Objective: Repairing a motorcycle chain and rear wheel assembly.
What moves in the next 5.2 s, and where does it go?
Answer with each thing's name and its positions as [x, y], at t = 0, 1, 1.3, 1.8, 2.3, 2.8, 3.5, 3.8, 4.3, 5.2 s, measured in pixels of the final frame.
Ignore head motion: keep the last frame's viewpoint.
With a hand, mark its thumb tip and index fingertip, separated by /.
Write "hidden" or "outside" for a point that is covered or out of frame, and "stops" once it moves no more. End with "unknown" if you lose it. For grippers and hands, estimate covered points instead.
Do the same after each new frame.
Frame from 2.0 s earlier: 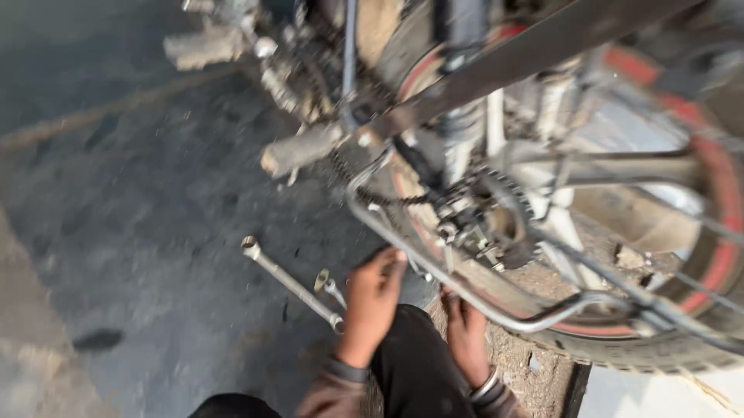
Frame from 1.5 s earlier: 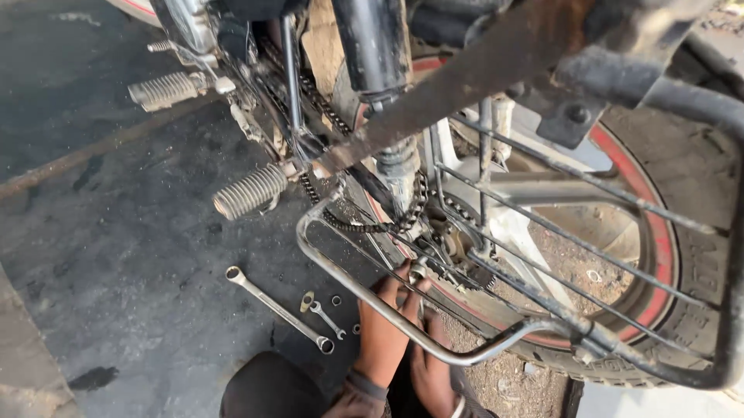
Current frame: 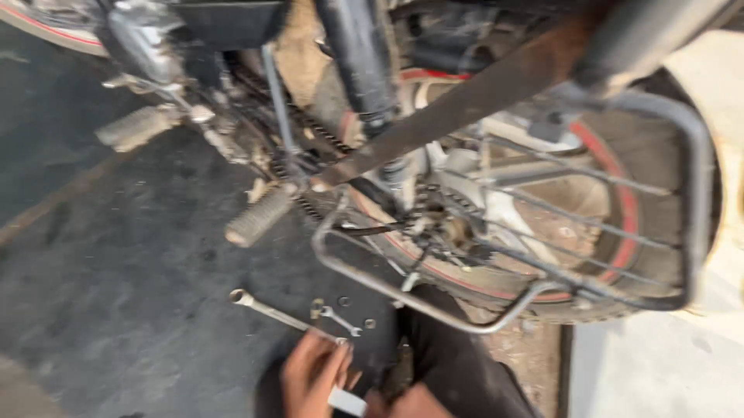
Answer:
medium steel ring spanner: [346, 402] [438, 324] [416, 334] [425, 336] [434, 339] [422, 357] [405, 388] outside outside [347, 249]
long steel axle bolt: [413, 276] [428, 263] [416, 263] [421, 270] [431, 278] [425, 287] [416, 298] [378, 322] [399, 328] [274, 346]
left hand: [346, 348]/[341, 332] [403, 279]/[402, 263] [397, 308]/[393, 294] [407, 309]/[394, 289] [428, 304]/[413, 295] [428, 309]/[408, 302] [401, 336]/[384, 347] [341, 393]/[326, 399] [417, 353]/[380, 335] [286, 383]/[289, 395]
right hand: [367, 398]/[374, 368] [445, 349]/[440, 340] [419, 348]/[418, 346] [392, 333]/[396, 329] [425, 354]/[419, 322] [415, 367]/[421, 355] [407, 396]/[415, 386] outside outside [362, 256]/[349, 242]

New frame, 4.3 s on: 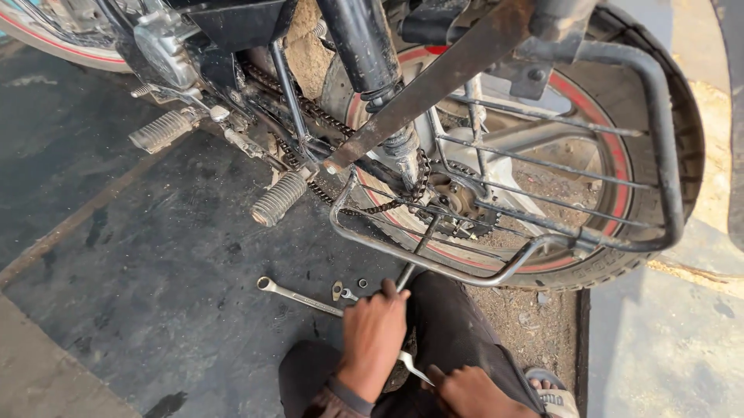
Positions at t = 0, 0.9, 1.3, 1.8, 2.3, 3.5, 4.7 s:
medium steel ring spanner: [418, 373] [350, 233] [375, 238] stops
long steel axle bolt: [401, 282] [292, 317] [299, 294] [306, 265] stops
large steel hex nut: [363, 283] [363, 283] [361, 266] hidden hidden hidden hidden
left hand: [417, 302]/[386, 292] [308, 349]/[311, 361] [303, 326]/[296, 335] [373, 251]/[371, 241] [428, 212]/[416, 205] [442, 209]/[439, 207] [446, 207]/[437, 208]
right hand: [441, 399]/[432, 381] [369, 240]/[356, 229] [365, 279]/[363, 272] [432, 221]/[426, 220] [433, 225]/[425, 224] [450, 298]/[452, 284] [447, 300]/[448, 286]

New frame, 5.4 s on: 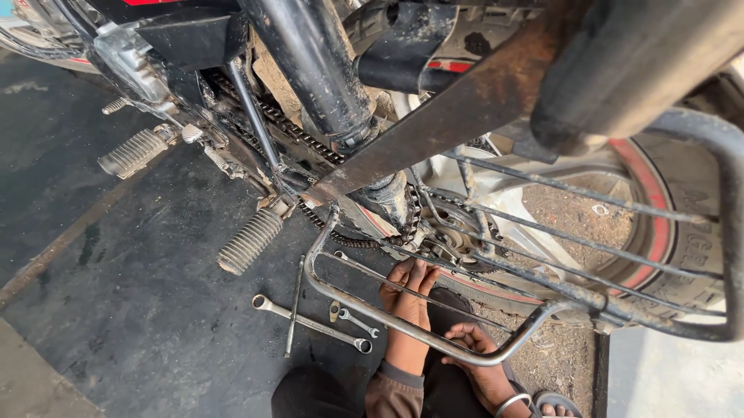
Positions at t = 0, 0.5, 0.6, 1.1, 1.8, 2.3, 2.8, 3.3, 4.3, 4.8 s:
large steel hex nut: hidden [347, 385] [337, 406] outside outside outside outside outside hidden hidden
left hand: [420, 265]/[420, 262] [335, 400]/[343, 391] outside/[329, 410] outside outside outside outside outside unknown
right hand: [450, 350]/[453, 329] [443, 369]/[441, 354] [421, 402]/[417, 382] outside outside outside outside outside outside outside

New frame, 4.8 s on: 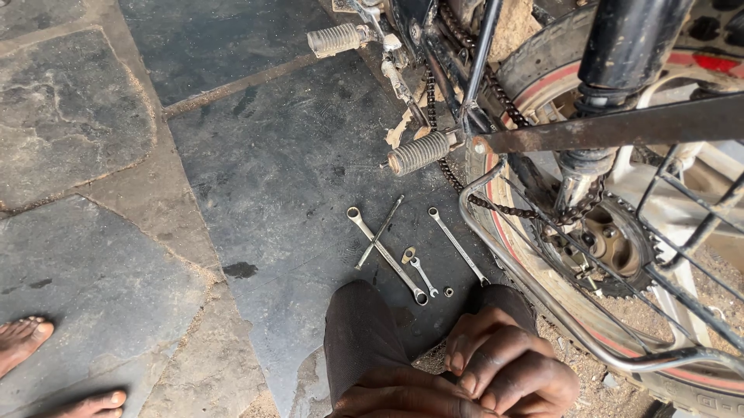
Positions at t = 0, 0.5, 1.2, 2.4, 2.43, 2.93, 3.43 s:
large steel hex nut: hidden hidden [505, 403] [479, 412] [478, 412] outside outside
right hand: outside/[492, 399] [485, 401]/[487, 385] [505, 410]/[513, 383] outside outside outside/[515, 416] outside

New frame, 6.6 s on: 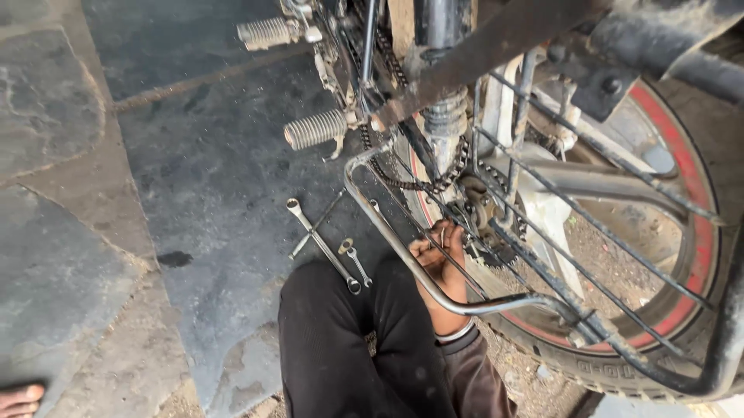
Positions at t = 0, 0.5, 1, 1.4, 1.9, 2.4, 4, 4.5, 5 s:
right hand: [463, 229]/[450, 227] [463, 228]/[450, 227] [426, 285]/[420, 292] [402, 303]/[425, 282] [397, 284]/[423, 281] [411, 293]/[433, 274] [397, 353]/[411, 333] [373, 301]/[368, 276] [318, 292]/[321, 269]

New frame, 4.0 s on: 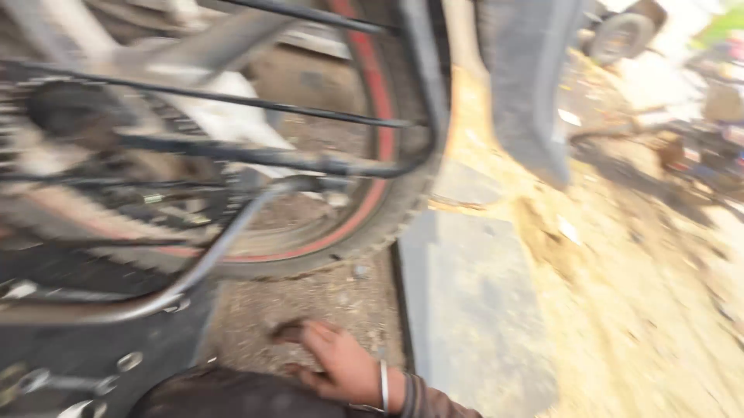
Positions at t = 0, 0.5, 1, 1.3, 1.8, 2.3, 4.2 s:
right hand: [289, 379]/[284, 347] [219, 358]/[186, 344] outside/[121, 391] outside outside [122, 366]/[100, 349] [213, 253]/[210, 222]

